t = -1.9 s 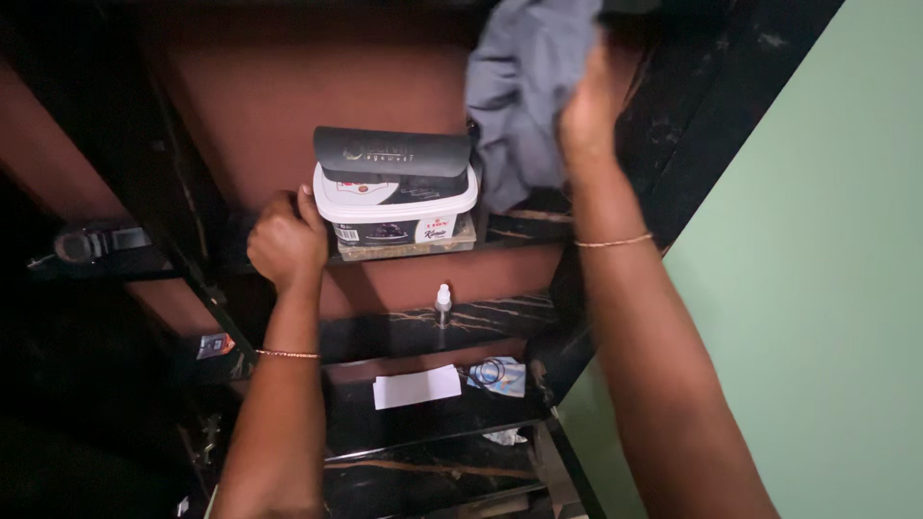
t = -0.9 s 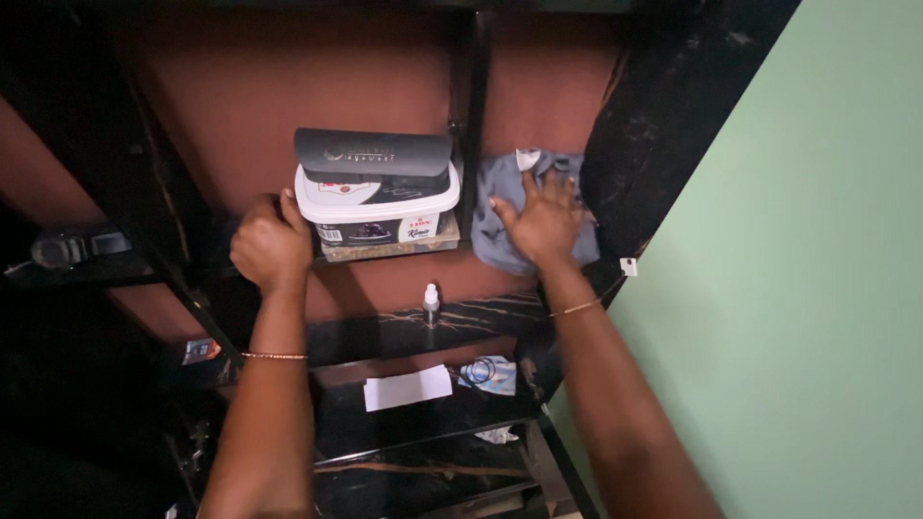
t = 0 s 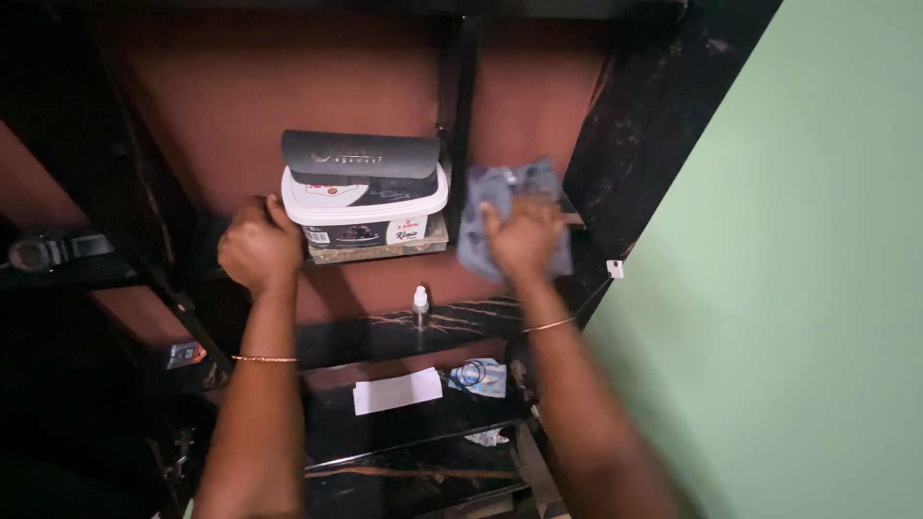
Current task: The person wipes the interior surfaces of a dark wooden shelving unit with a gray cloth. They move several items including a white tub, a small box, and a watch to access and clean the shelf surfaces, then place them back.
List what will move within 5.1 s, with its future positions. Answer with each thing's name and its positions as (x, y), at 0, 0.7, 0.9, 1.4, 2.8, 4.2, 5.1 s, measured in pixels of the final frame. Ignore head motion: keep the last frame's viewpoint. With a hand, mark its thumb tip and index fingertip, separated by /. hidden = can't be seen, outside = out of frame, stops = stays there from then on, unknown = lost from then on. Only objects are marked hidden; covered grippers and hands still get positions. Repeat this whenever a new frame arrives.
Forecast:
gray cloth: (513, 216) (515, 206) (500, 214) (526, 212) (516, 163) (500, 187) (520, 218)
left hand: (274, 197)/(264, 211) (265, 195)/(261, 209) (267, 194)/(261, 208) (289, 224)/(275, 218) (278, 227)/(269, 222) stops
right hand: (486, 207)/(516, 203) (501, 199)/(529, 195) (478, 205)/(503, 201) (520, 203)/(543, 200) (478, 205)/(499, 171) (481, 217)/(494, 200) (481, 218)/(474, 185)

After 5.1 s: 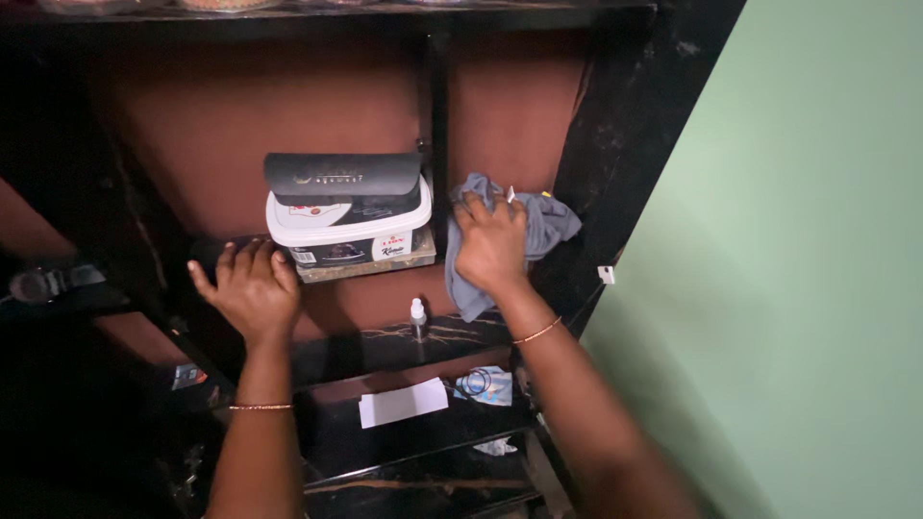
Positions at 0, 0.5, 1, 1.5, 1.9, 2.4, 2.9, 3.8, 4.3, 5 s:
gray cloth: (505, 232) (516, 231) (504, 241) (513, 230) (522, 225) (481, 223) (497, 230) (510, 240) (573, 116) (546, 186)
right hand: (466, 234)/(459, 203) (495, 230)/(513, 177) (471, 256)/(459, 213) (491, 239)/(497, 204) (519, 231)/(522, 202) (511, 194)/(503, 192) (477, 185)/(486, 166) (480, 231)/(486, 186) (552, 93)/(544, 81) (538, 193)/(531, 152)

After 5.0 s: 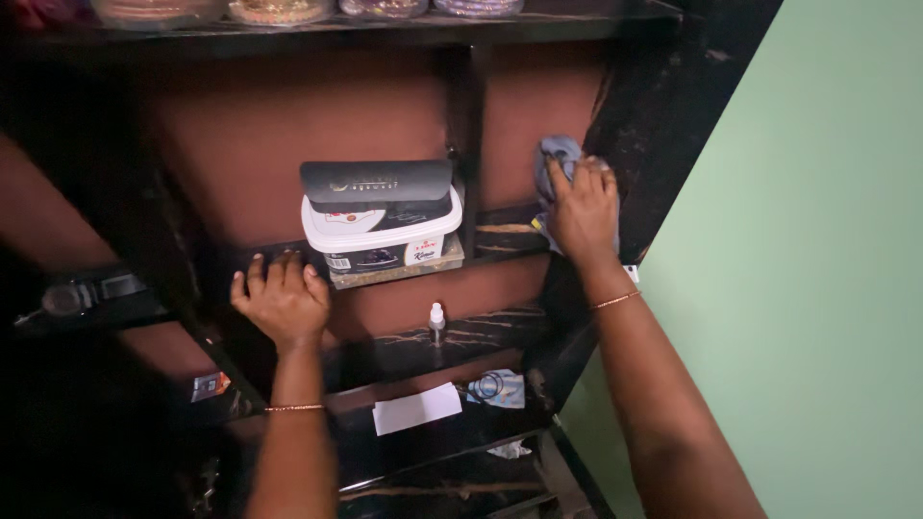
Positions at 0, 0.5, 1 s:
gray cloth: (570, 190) (543, 208) (519, 214)
right hand: (562, 198)/(555, 157) (524, 224)/(526, 181) (507, 199)/(530, 156)

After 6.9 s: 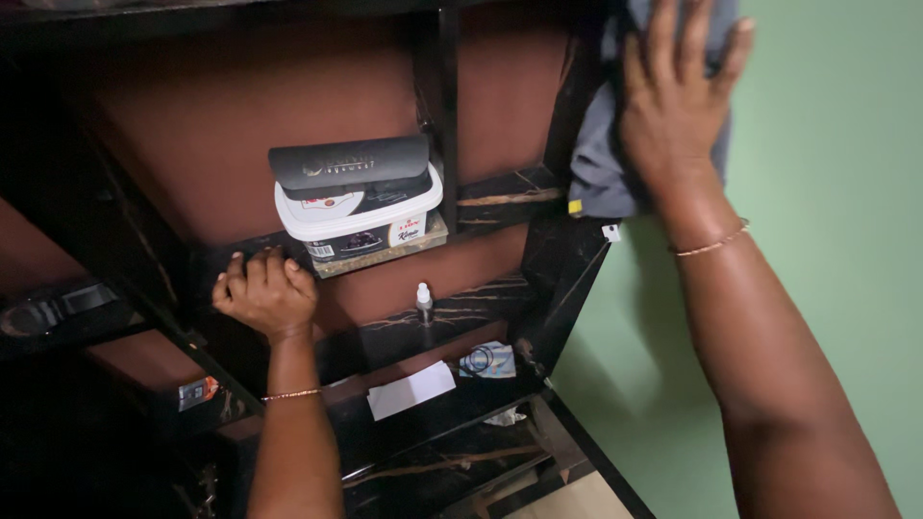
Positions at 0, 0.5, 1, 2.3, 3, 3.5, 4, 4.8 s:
gray cloth: (646, 115) (698, 111) (764, 106) (819, 183) (610, 221) (712, 215) (860, 205) (790, 120)

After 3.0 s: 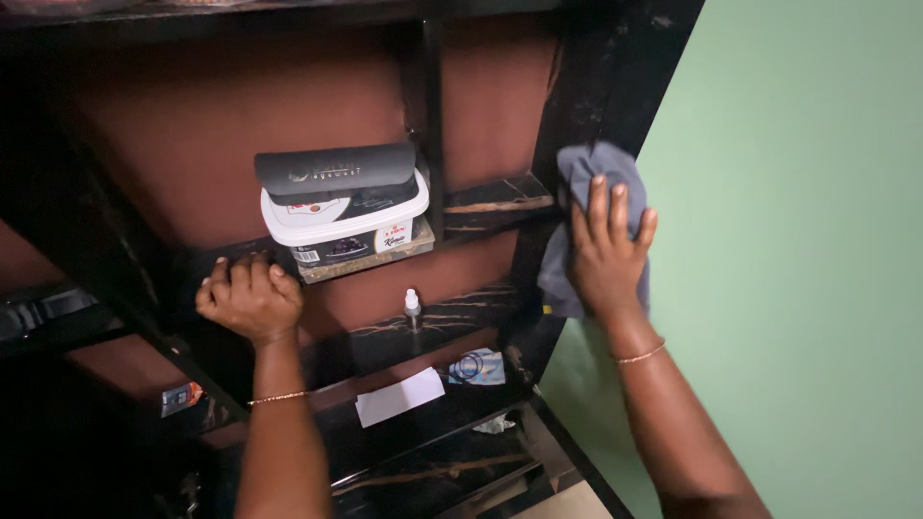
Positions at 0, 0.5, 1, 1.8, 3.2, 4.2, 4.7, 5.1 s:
gray cloth: (591, 228) (687, 221) (824, 212) (757, 132) (503, 196) (501, 199) (491, 201) (491, 196)

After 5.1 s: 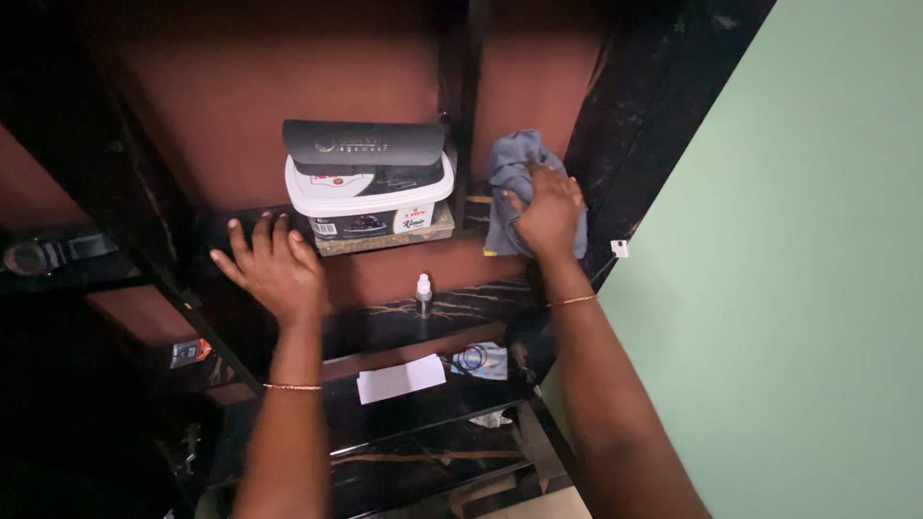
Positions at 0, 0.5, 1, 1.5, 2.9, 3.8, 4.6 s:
gray cloth: (529, 193) (525, 197) (543, 190) (494, 212) (223, 228) (274, 245) (259, 262)
dark gray eyeglass case: (363, 144) (363, 144) (363, 144) (363, 144) (363, 144) (323, 150) (271, 233)
left hand: (293, 234)/(284, 221) (312, 239)/(295, 223) (321, 239)/(300, 218) (317, 246)/(297, 220) (218, 253)/(213, 196) (312, 249)/(208, 193) (260, 250)/(241, 204)
right hand: (505, 193)/(531, 165) (499, 197)/(524, 167) (522, 190)/(544, 162) (472, 206)/(490, 187) (243, 236)/(229, 184) (321, 195)/(337, 129) (324, 243)/(322, 201)

